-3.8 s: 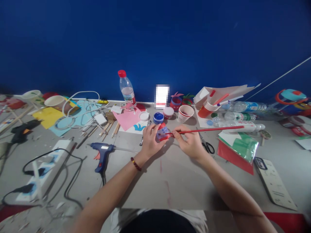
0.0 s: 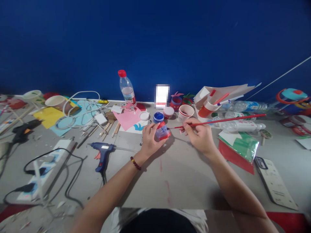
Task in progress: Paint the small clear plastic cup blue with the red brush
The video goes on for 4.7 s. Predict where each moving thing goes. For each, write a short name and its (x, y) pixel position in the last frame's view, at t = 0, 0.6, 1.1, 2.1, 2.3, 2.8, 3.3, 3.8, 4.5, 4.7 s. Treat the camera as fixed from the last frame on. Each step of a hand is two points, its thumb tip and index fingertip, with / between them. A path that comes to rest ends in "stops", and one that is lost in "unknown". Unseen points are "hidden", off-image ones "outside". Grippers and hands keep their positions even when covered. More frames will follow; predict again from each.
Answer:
small clear plastic cup with red and blue paint: (162, 133) (162, 133) (163, 132) (164, 129) (167, 131) (169, 133) (170, 135) (167, 134) stops
long red paintbrush: (214, 122) (208, 122) (207, 124) (193, 133) (190, 140) (186, 137) (183, 141) (194, 139) (208, 115) (205, 116)
left hand: (167, 137)/(160, 124) (167, 137)/(159, 124) (168, 137)/(160, 123) (166, 137)/(157, 122) (167, 139)/(159, 123) (168, 143)/(163, 125) (171, 144)/(166, 125) (169, 141)/(163, 126) stops
right hand: (184, 125)/(182, 128) (182, 126)/(181, 132) (180, 128)/(179, 132) (178, 131)/(177, 122) (174, 140)/(174, 129) (176, 140)/(173, 127) (173, 141)/(171, 130) (180, 131)/(178, 124) (188, 118)/(186, 122) (184, 121)/(183, 124)

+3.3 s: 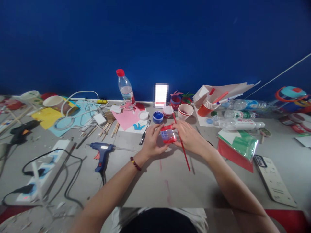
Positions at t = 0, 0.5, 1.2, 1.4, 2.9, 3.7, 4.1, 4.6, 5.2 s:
long red paintbrush: (181, 141) (192, 138) (207, 114) (203, 116) (179, 100) (176, 101) stops
right hand: (172, 140)/(170, 130) (179, 131)/(176, 123) (187, 118)/(185, 121) (182, 120)/(181, 123) (165, 106)/(163, 111) stops

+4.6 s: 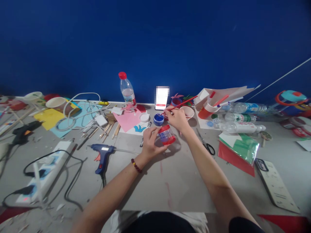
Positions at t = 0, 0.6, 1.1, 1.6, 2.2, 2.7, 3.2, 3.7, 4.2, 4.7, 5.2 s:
long red paintbrush: (179, 106) (177, 104) (177, 106) (179, 104) (178, 103) (187, 100) (196, 111) (203, 119) (206, 118) (205, 119) (209, 117)
right hand: (166, 110)/(163, 114) (166, 111)/(164, 115) (166, 111)/(164, 115) (166, 110)/(165, 115) (166, 110)/(164, 115) (170, 106)/(170, 112) (187, 108)/(185, 113) (188, 121)/(187, 124) (187, 122)/(185, 126) (186, 124)/(185, 127) (189, 122)/(187, 126)

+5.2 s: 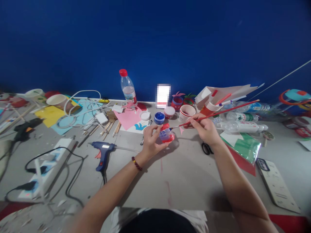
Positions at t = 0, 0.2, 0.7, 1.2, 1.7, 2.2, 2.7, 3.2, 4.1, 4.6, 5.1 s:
long red paintbrush: (212, 115) (216, 115) (215, 125) (216, 119) (215, 133) (214, 133) (218, 125) (217, 135) (215, 124) (224, 129) (219, 122)
right hand: (191, 120)/(190, 123) (191, 120)/(190, 124) (185, 130)/(182, 136) (189, 124)/(188, 129) (183, 131)/(180, 134) (180, 134)/(178, 136) (187, 128)/(186, 133) (183, 133)/(180, 135) (188, 127)/(187, 131) (186, 133)/(184, 137) (187, 127)/(186, 132)

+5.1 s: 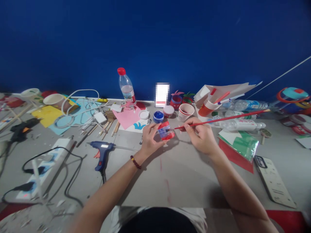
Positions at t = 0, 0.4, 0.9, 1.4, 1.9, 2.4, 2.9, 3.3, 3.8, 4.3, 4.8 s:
small clear plastic cup with red and blue paint: (165, 131) (165, 132) (167, 125) (168, 126) (168, 127) (168, 129) (166, 128) stops
long red paintbrush: (217, 120) (215, 121) (266, 127) (285, 128) (240, 119) (217, 118) (214, 117) (213, 126) (214, 126) (213, 126) (212, 123)
left hand: (169, 139)/(161, 124) (169, 139)/(161, 124) (168, 132)/(163, 116) unknown
right hand: (185, 125)/(185, 131) (186, 125)/(185, 130) (212, 123)/(207, 128) (240, 121)/(233, 120) (200, 122)/(198, 124) (188, 122)/(188, 125) (189, 121)/(189, 124) (185, 126)/(182, 129) (185, 128)/(183, 132) (186, 126)/(184, 130) (183, 127)/(181, 131)

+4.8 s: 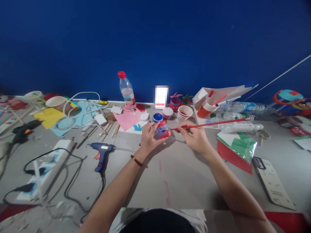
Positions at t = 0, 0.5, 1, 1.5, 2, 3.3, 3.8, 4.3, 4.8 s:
long red paintbrush: (206, 124) (205, 125) (207, 134) (206, 126) (204, 133) (203, 127) (216, 134) (219, 113) (199, 96)
right hand: (179, 128)/(178, 131) (182, 126)/(180, 129) (177, 133)/(175, 135) (182, 127)/(180, 131) (179, 130)/(177, 133) (181, 127)/(179, 130) (180, 131)/(178, 135) (181, 115)/(179, 116) (172, 96)/(168, 101)

